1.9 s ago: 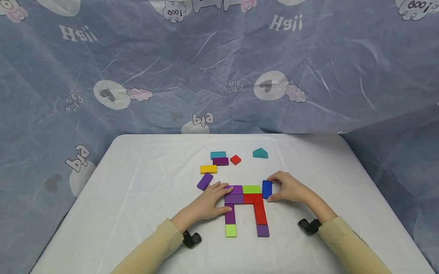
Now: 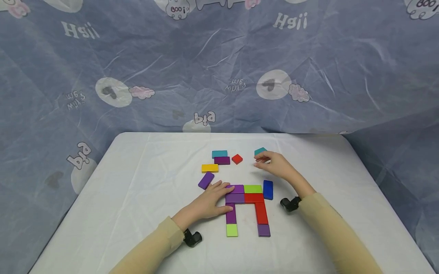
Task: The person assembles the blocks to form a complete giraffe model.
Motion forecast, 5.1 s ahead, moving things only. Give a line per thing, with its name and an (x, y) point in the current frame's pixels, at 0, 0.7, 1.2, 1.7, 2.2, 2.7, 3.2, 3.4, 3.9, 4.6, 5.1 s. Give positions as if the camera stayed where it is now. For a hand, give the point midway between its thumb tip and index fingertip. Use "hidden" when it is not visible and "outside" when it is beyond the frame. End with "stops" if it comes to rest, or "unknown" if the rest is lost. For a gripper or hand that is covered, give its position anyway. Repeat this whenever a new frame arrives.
dark magenta rectangular block: (222, 161) (222, 161) (223, 160) (222, 161) (224, 157) (240, 152) (268, 167) (272, 170) (269, 173) stops
right hand: (260, 162) (236, 156) (232, 160) (231, 162) (233, 160) (250, 156) (277, 171) (282, 175) (277, 171) (274, 171) (273, 172)

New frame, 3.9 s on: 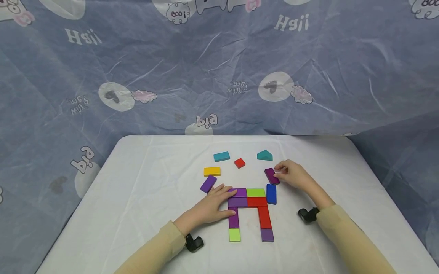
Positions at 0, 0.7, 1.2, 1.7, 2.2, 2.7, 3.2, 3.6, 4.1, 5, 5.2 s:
right hand: (280, 174) (276, 173) (276, 175) (276, 187) (274, 189) (274, 188) (271, 171) (254, 157) (233, 153) (229, 159) (231, 158)

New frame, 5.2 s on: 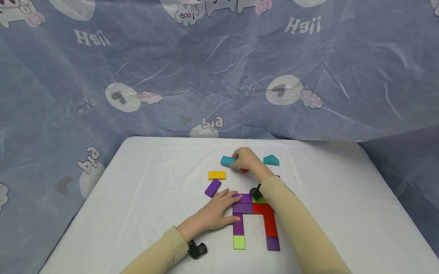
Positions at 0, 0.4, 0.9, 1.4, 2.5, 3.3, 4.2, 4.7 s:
teal rectangular block: (228, 161) (249, 157) (270, 166) (276, 162) (274, 168) stops
right hand: (237, 162) (258, 160) (281, 168) (284, 165) (280, 166) (280, 165) (260, 155) (234, 168)

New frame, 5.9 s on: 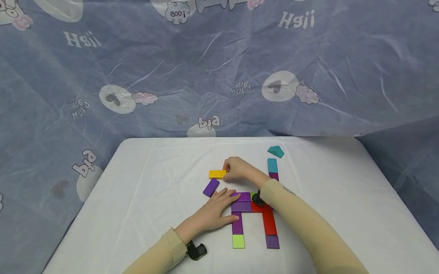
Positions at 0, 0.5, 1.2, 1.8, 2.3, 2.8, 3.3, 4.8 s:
yellow rectangular block: (217, 174) (226, 166) (266, 153) (276, 152) (275, 151) (273, 152) stops
right hand: (229, 176) (238, 170) (277, 156) (288, 157) (287, 155) (285, 157) (283, 157) (276, 148)

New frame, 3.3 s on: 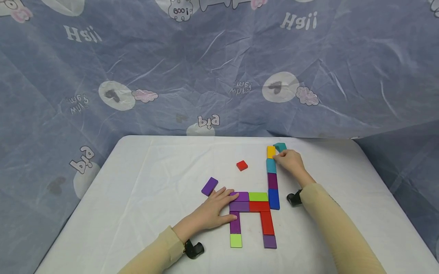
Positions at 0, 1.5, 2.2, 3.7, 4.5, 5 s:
small red square block: (241, 165) (241, 165) (241, 165) (249, 162) (273, 144) (276, 144)
right hand: (282, 158) (276, 149) (253, 164) (255, 165) (280, 145) (283, 145)

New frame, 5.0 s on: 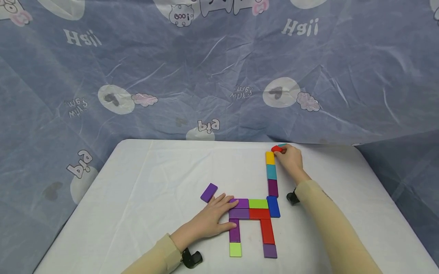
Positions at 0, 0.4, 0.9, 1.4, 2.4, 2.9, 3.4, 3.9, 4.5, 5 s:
right hand: (284, 150) (284, 150) (280, 151) (277, 151) (282, 148) (290, 146) (289, 147) (292, 148) stops

